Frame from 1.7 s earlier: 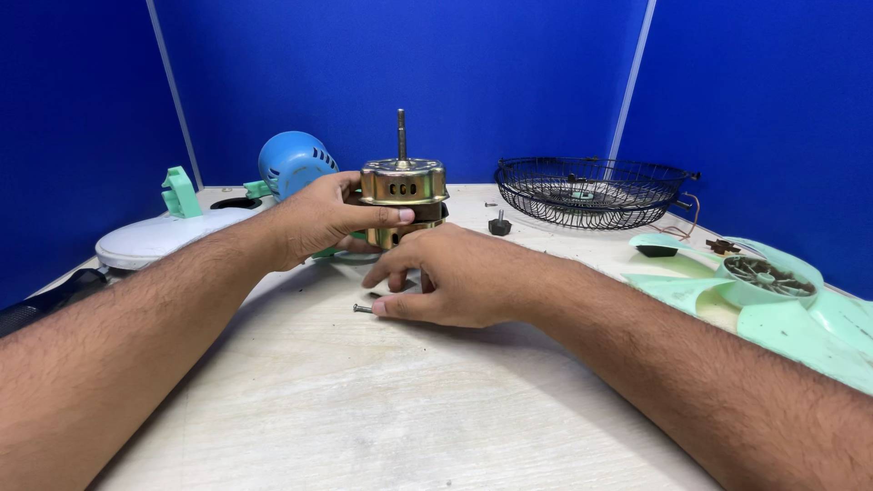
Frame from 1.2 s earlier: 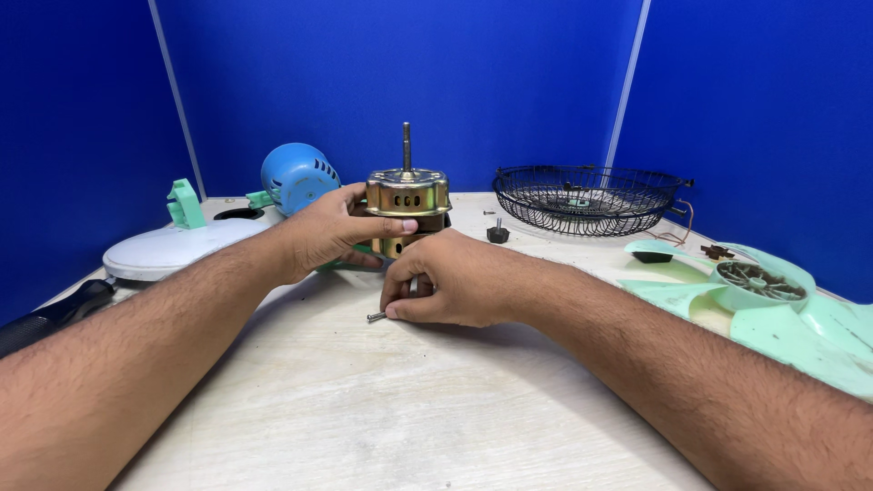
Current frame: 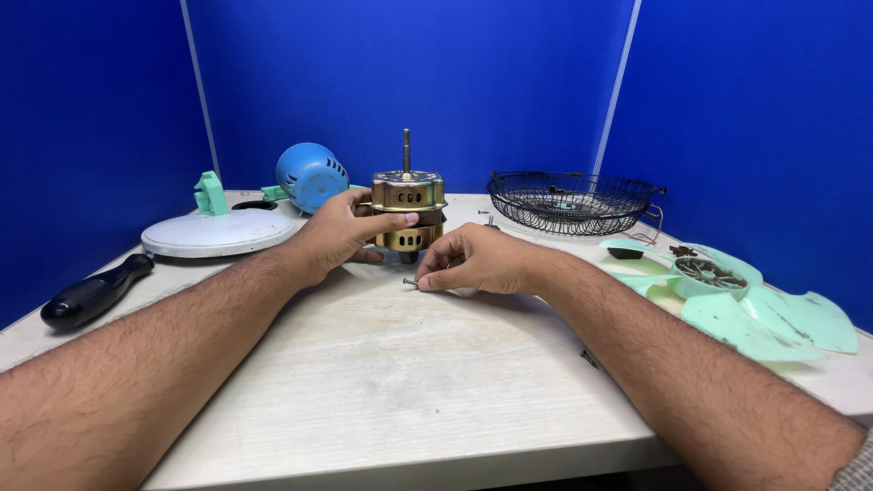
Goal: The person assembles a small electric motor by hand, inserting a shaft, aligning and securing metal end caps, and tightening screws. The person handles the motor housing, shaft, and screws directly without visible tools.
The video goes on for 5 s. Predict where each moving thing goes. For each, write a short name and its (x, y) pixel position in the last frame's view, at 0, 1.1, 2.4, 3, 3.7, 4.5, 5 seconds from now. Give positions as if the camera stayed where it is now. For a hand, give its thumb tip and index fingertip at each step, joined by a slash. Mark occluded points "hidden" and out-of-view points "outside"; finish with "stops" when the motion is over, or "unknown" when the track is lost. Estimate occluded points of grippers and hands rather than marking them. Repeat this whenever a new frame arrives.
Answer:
brass-coloured motor end cap: (408, 190) (408, 203) (409, 195) (469, 78) (488, 78) (443, 129) (410, 186)
long metal bolt: (412, 282) (473, 192) (471, 168) (553, 104) (560, 112) (510, 131) (474, 153)
left hand: (411, 218)/(386, 201) (408, 232)/(395, 216) stops
right hand: (420, 285)/(421, 286) (487, 193)/(471, 206) (411, 203)/(452, 193) (470, 118)/(520, 122) (472, 128)/(537, 105) (435, 161)/(487, 118) (415, 194)/(456, 175)

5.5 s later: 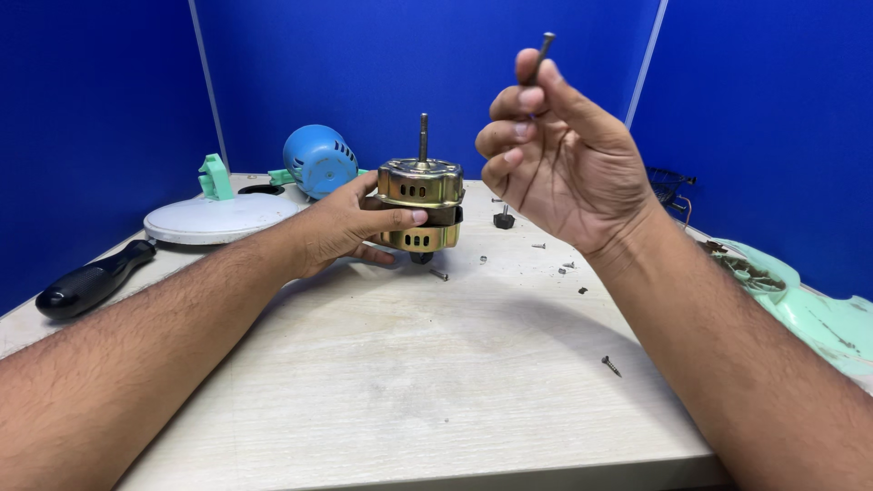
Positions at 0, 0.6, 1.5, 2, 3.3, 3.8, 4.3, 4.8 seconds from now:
long metal bolt: (540, 57) (518, 91) (510, 105) (478, 152) (463, 182) (464, 184) (458, 178) (452, 191)
right hand: (552, 70)/(534, 75) (530, 107)/(507, 108) (504, 112)/(499, 118) (477, 163)/(479, 145) (465, 174)/(462, 171) (467, 173)/(464, 171) (458, 171)/(456, 168) (455, 189)/(455, 180)

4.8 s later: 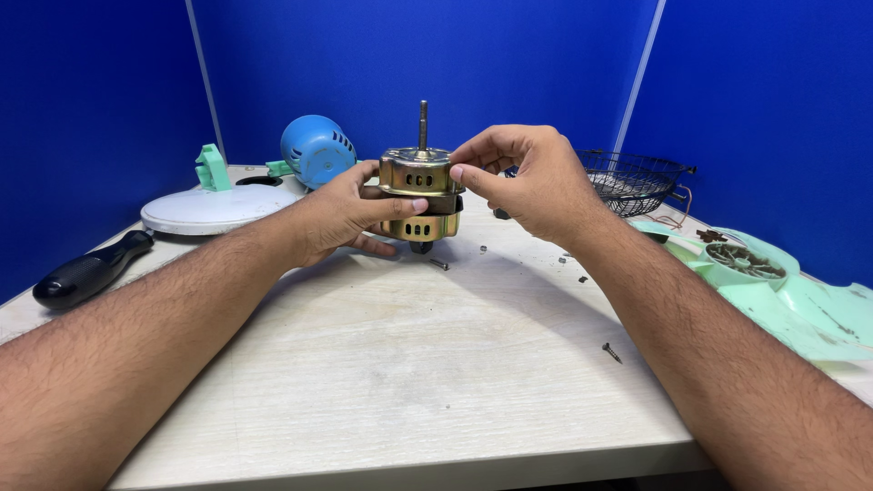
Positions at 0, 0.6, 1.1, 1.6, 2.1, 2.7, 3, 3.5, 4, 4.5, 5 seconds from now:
small metal nut: (483, 248) (483, 248) (483, 248) (483, 248) (483, 248) (476, 249) (480, 255) (485, 252) (470, 229) (458, 215) (460, 215)
left hand: (423, 205)/(401, 174) (423, 202)/(402, 174) (423, 203)/(401, 175) (423, 200)/(401, 174) (424, 211)/(407, 184) (424, 212)/(393, 173) (423, 214)/(399, 178) (418, 211)/(355, 159) (422, 211)/(364, 152) (429, 206)/(390, 162) (433, 208)/(390, 152)
right hand: (456, 175)/(456, 166) (456, 185)/(460, 179) (483, 205)/(460, 191) (475, 220)/(462, 195) (457, 200)/(460, 192) (486, 254)/(486, 241) (484, 254)/(490, 234) (493, 255)/(492, 249) (474, 222)/(472, 214) (466, 210)/(467, 207) (471, 212)/(469, 210)

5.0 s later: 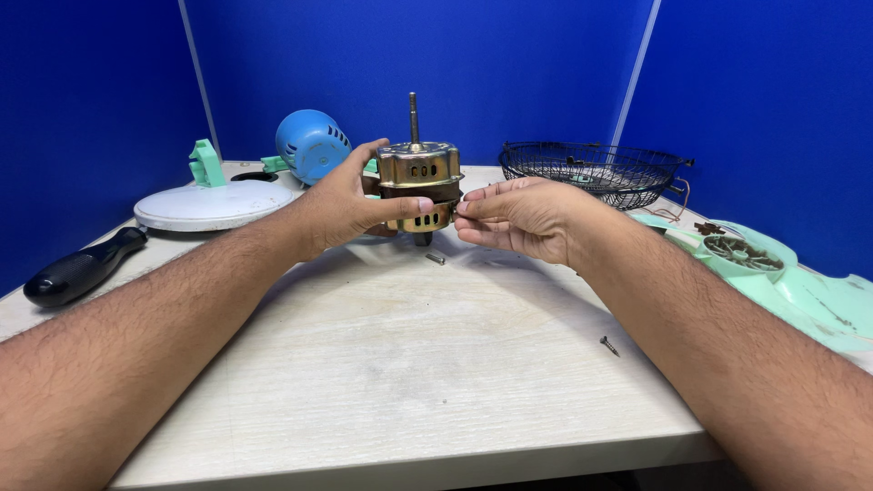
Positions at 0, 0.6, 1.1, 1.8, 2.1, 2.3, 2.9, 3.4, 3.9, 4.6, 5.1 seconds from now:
brass-coloured motor end cap: (419, 164) (421, 163) (422, 164) (436, 154) (428, 149) (427, 148) (429, 152) (418, 147) (414, 149) (392, 178) (394, 176)
small metal nut: (454, 210) (455, 213) (453, 221) (452, 218) (453, 204) (451, 201) (444, 200) (446, 190) hidden hidden hidden
left hand: (427, 203)/(384, 148) (429, 205)/(373, 110) (428, 217)/(391, 108) (428, 238)/(459, 176) (427, 231)/(449, 168) (429, 231)/(444, 169) (430, 235)/(442, 175) (431, 239)/(436, 163) (428, 224)/(426, 159) (427, 220)/(427, 172) (433, 220)/(431, 173)
right hand: (465, 206)/(464, 204) (462, 209)/(474, 185) (457, 219)/(458, 190) (457, 214)/(458, 192) (465, 200)/(467, 196) (463, 197)/(465, 197) (455, 200)/(455, 202) (455, 192)/(463, 187) (445, 185)/(458, 180) (458, 173)/(456, 167) (448, 181)/(442, 175)

